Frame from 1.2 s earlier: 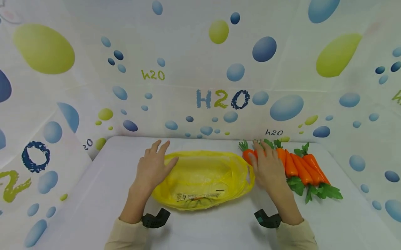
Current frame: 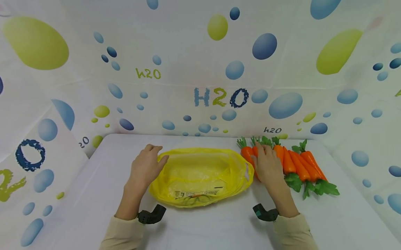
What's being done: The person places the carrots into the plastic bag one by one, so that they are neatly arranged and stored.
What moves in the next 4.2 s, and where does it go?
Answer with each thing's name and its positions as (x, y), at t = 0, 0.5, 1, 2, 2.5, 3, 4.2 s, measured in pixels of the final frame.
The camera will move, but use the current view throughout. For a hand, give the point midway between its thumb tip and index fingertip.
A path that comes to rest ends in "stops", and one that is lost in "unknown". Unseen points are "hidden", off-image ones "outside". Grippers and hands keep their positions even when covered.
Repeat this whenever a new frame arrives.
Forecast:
right hand: (249, 150) (248, 154) (249, 158) (248, 165) (247, 168) (247, 168) (251, 157)

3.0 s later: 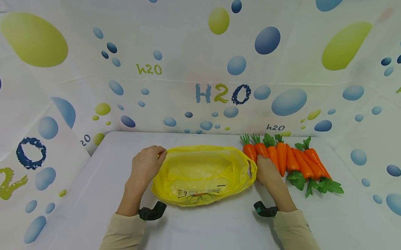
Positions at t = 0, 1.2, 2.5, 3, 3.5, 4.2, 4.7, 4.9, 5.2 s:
orange carrot with green stalks: (251, 153) (255, 148) (254, 139) (250, 137) (241, 138) (226, 145) (215, 153) (212, 155) (209, 160)
right hand: (249, 166) (253, 155) (253, 146) (251, 145) (244, 144) (230, 150) (220, 156) (217, 158) (214, 162)

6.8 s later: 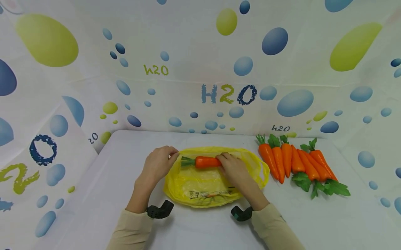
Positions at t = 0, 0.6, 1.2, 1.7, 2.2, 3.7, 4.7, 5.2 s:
right hand: (213, 162) (214, 162) (213, 161) (211, 160) (217, 154) (255, 137) (264, 144) (264, 148)

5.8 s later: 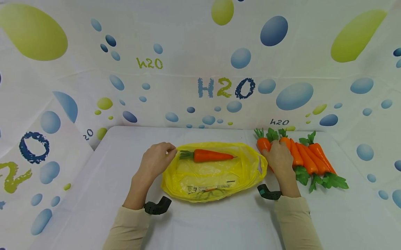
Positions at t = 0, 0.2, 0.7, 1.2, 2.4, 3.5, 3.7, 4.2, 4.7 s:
right hand: (263, 150) (263, 150) (262, 152) (261, 153) (259, 154) (262, 148) (262, 147) (263, 144) (263, 141)

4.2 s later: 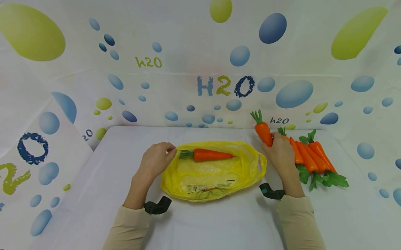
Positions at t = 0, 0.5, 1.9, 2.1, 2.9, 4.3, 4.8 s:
orange carrot with green stalks: (265, 135) (264, 131) (259, 125) (258, 124) (248, 125) (219, 139) (214, 146)
right hand: (263, 140) (263, 137) (258, 129) (257, 129) (247, 129) (220, 143) (216, 150)

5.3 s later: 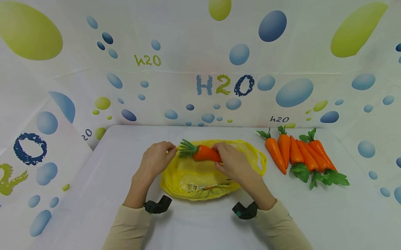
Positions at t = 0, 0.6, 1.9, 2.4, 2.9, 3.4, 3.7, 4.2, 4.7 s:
orange carrot with green stalks: (207, 153) (208, 159) stops
right hand: (210, 156) (208, 162) (208, 164) (208, 163) (209, 162) (209, 157) (212, 152) (223, 140) (236, 133)

